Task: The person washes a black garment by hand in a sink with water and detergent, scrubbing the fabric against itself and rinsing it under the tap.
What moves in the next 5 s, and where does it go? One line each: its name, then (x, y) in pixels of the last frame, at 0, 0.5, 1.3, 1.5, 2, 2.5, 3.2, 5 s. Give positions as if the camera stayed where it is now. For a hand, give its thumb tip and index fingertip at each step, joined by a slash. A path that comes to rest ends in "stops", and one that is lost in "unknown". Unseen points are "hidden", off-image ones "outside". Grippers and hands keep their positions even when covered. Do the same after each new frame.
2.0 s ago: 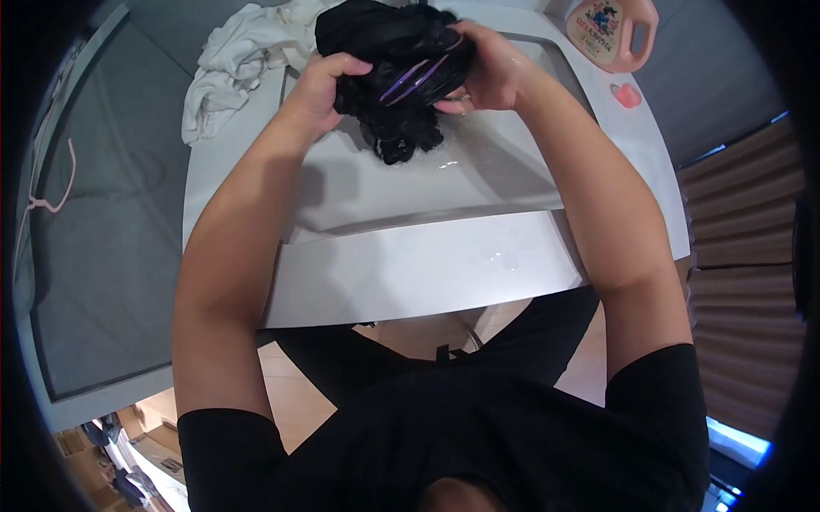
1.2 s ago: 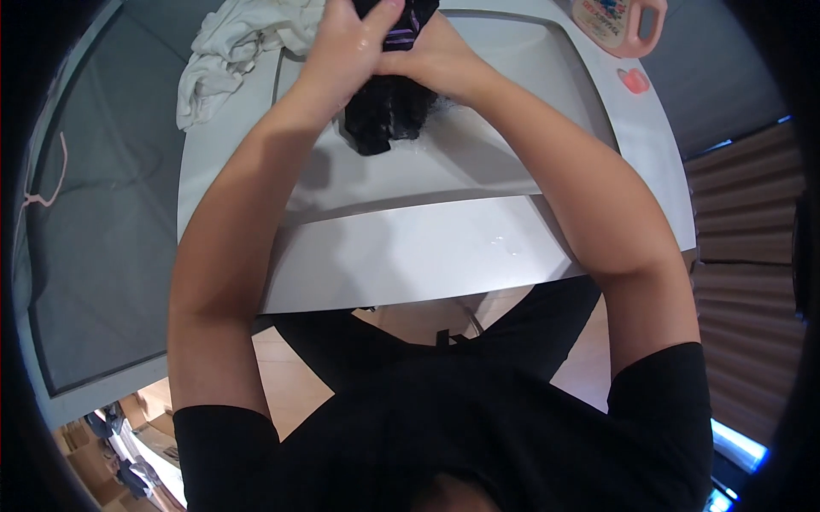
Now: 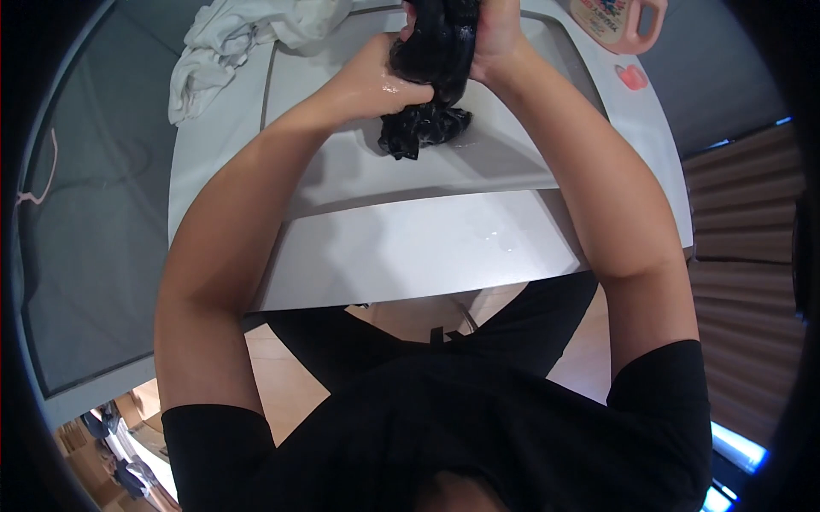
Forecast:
black garment with purple stripes: (432, 67) (430, 65) (440, 48) (438, 50) (433, 49) (385, 44) (387, 70) (386, 63)
left hand: (427, 92)/(428, 73) (427, 96)/(417, 80) (435, 104)/(452, 79) (449, 142)/(476, 114) (411, 60)/(423, 59) (318, 5)/(360, 9) (403, 1)/outside (393, 21)/(380, 17)
right hand: outside outside/(414, 4) outside outside outside (408, 3)/outside (362, 59)/(361, 60) (355, 107)/(380, 82)

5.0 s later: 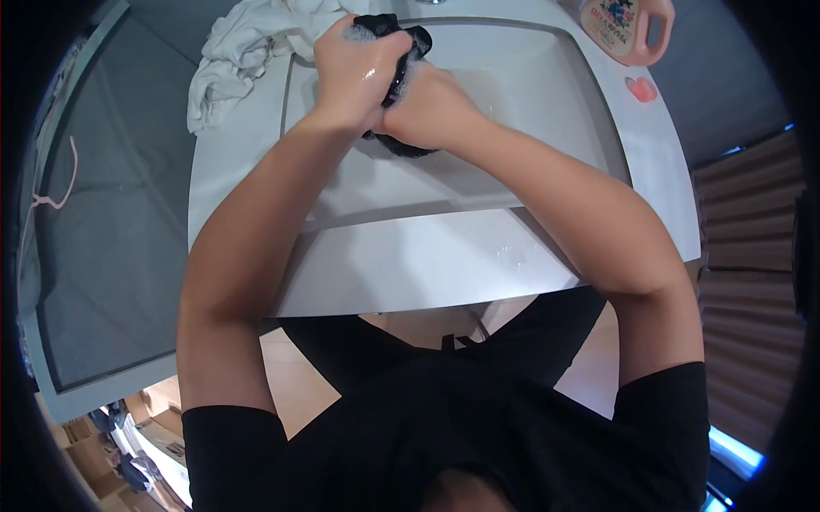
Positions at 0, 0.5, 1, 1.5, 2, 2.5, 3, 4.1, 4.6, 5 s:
black garment with purple stripes: (400, 79) (370, 72) (359, 72) (371, 90) (372, 76) (336, 75) (355, 86) (472, 106) (420, 122) (428, 118)
left hand: (406, 38)/(393, 34) (348, 9)/(349, 4) (331, 4)/(353, 14) (367, 30)/(366, 37) (350, 23)/(353, 28) (280, 21)/(311, 21) (309, 19)/(350, 27) (400, 100)/(407, 69) (372, 97)/(364, 83) (411, 159)/(424, 99)
right hand: (370, 123)/(394, 97) (371, 95)/(403, 52) (364, 107)/(344, 90) (378, 146)/(384, 118) (392, 128)/(391, 82) (459, 99)/(448, 82) (415, 66)/(417, 68) (509, 66)/(518, 49) (500, 77)/(504, 75) (441, 132)/(425, 87)

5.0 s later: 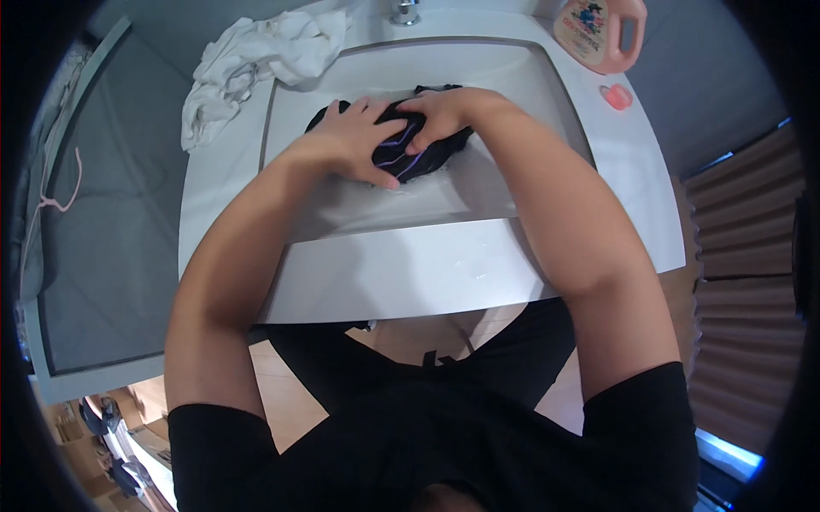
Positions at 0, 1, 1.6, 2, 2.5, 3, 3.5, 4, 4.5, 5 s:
black garment with purple stripes: (404, 138) (427, 112) (395, 148) (396, 120) (421, 128) (450, 115) (407, 140) (384, 167) (383, 122) (383, 130)
left hand: (386, 178)/(399, 120) (416, 143)/(420, 103) (346, 164)/(365, 138) (340, 102)/(366, 66) (418, 173)/(421, 118) (456, 123)/(450, 99) (381, 176)/(404, 121) (369, 202)/(380, 141) (376, 181)/(380, 131) (362, 169)/(364, 122)
right hand: (415, 151)/(403, 108) (454, 130)/(445, 84) (471, 75)/(469, 68) (453, 85)/(456, 80) (443, 95)/(448, 87) (447, 86)/(456, 78) (456, 112)/(460, 106) (394, 177)/(397, 125) (401, 138)/(411, 100) (387, 117)/(429, 103)

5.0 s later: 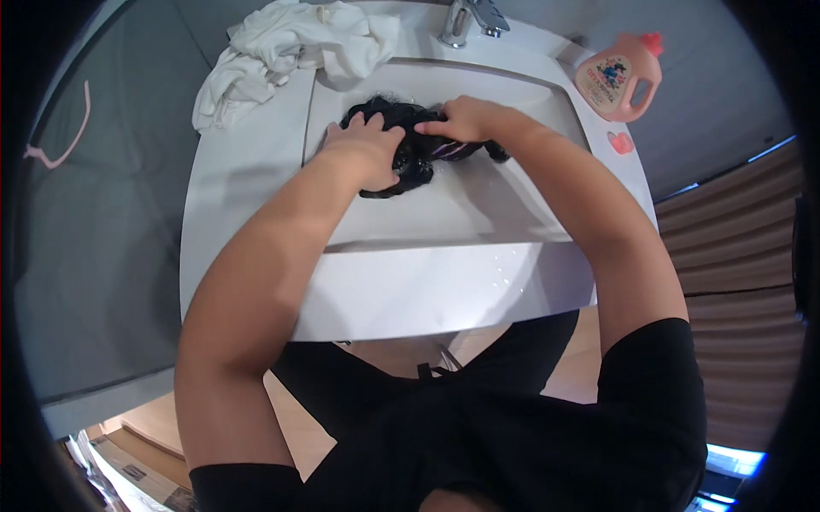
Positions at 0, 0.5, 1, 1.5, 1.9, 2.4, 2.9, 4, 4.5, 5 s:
black garment with purple stripes: (410, 145) (462, 150) (430, 160) (407, 123) (430, 130) (455, 155) (458, 139) (455, 148) stops
left hand: (390, 181)/(393, 133) (404, 153)/(392, 125) (401, 192)/(407, 155) (396, 178)/(393, 134) (392, 159)/(389, 114) (391, 168)/(383, 135) (393, 171)/(384, 143) stops
right hand: (416, 133)/(450, 124) (514, 134)/(538, 115) (450, 198)/(428, 137) (415, 146)/(408, 109) (449, 126)/(448, 104) (432, 199)/(403, 151) (395, 134)/(395, 110) (413, 127)/(423, 118) (447, 195)/(431, 151) (410, 131)/(418, 121)

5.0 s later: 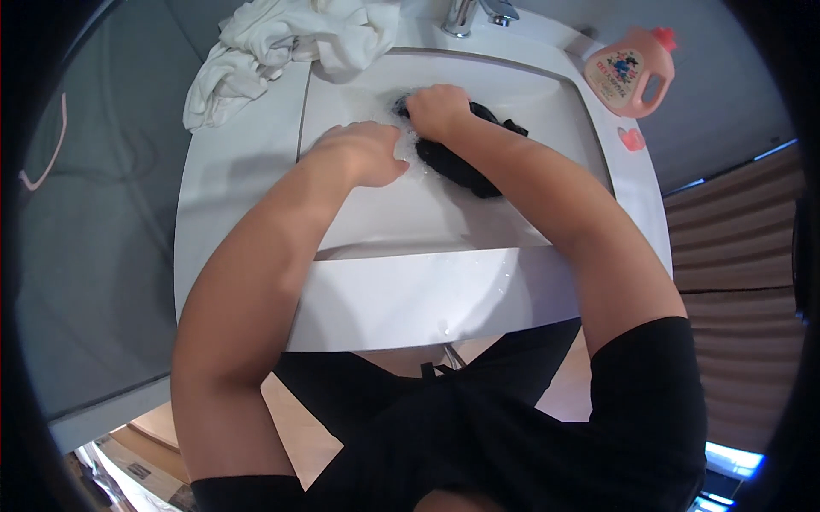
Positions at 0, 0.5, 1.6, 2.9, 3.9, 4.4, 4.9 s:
black garment with purple stripes: (461, 147) (449, 138) (421, 119) (406, 110) (398, 108) (429, 134) (437, 134)
left hand: (399, 166)/(386, 140) (402, 161)/(388, 131) (403, 171)/(394, 139) (404, 178)/(400, 146) (412, 182)/(404, 147) (420, 214)/(437, 181) (409, 186)/(413, 158)
right hand: (414, 123)/(422, 113) (464, 180)/(444, 120) (446, 165)/(456, 164) (453, 130)/(455, 124) (439, 111)/(444, 124) (402, 129)/(417, 130) (411, 110)/(422, 113)

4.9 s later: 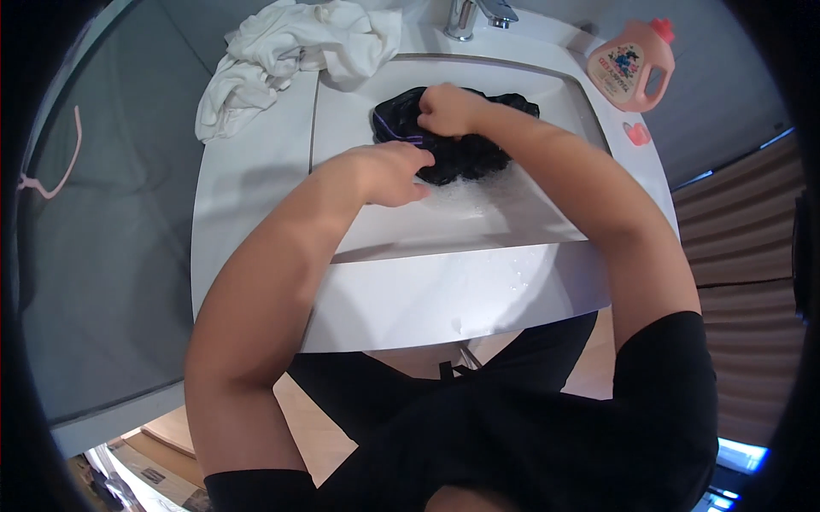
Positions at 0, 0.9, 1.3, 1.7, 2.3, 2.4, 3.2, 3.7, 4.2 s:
left hand: (425, 191)/(428, 163) (387, 136)/(380, 139) (364, 145)/(364, 138) (371, 147)/(362, 143) (379, 147)/(365, 146) (381, 146)/(367, 145) (378, 149)/(367, 148) (374, 152)/(370, 150) (374, 155)/(368, 150)
right hand: (424, 115)/(435, 118) (424, 131)/(437, 136) (393, 130)/(403, 141) (401, 122)/(412, 125) (409, 91)/(422, 101) (413, 80)/(427, 93) (389, 99)/(409, 108) (385, 119)/(408, 123) (390, 111)/(412, 118)

